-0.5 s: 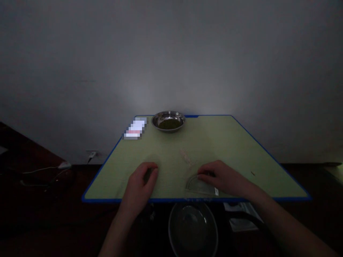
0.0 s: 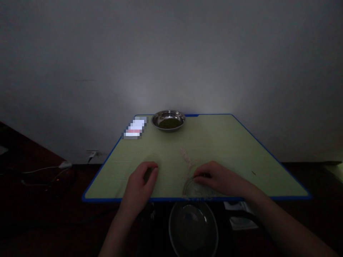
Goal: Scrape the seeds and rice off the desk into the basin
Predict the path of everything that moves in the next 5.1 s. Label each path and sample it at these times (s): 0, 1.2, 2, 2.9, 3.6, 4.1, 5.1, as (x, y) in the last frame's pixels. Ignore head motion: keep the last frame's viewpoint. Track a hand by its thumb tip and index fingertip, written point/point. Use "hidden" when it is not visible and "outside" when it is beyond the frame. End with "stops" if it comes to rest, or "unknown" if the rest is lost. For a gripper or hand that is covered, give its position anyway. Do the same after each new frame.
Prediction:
clear plastic protractor: (199, 188) (199, 143) (190, 167) (196, 180) (197, 185) stops
small pile of white rice: (186, 157) (186, 157) (189, 173) (195, 188) (196, 194) stops
left hand: (156, 169)/(158, 167) (156, 169)/(157, 167) (156, 169)/(158, 167) (156, 169)/(158, 167) (156, 169)/(158, 167) (156, 169)/(158, 167) (145, 132)/(134, 128)
right hand: (195, 180)/(196, 186) (199, 138)/(198, 140) (186, 159)/(184, 162) (193, 172)/(191, 176) (194, 177)/(193, 182) (195, 180)/(195, 184) (194, 180)/(193, 185)

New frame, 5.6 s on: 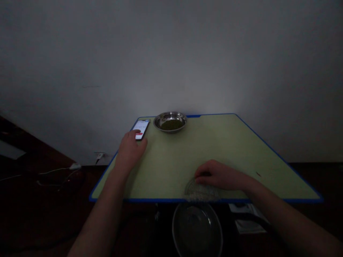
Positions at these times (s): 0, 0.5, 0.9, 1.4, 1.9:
clear plastic protractor: (202, 189) (202, 189) (204, 193) (214, 157) (210, 156)
left hand: (146, 139)/(141, 132) (164, 167)/(159, 158) (164, 167)/(159, 157) (164, 167)/(159, 157) (159, 164)/(158, 157)
right hand: (196, 182)/(197, 187) (198, 183)/(199, 188) (200, 186)/(201, 191) (214, 152)/(215, 157) (208, 150)/(210, 154)

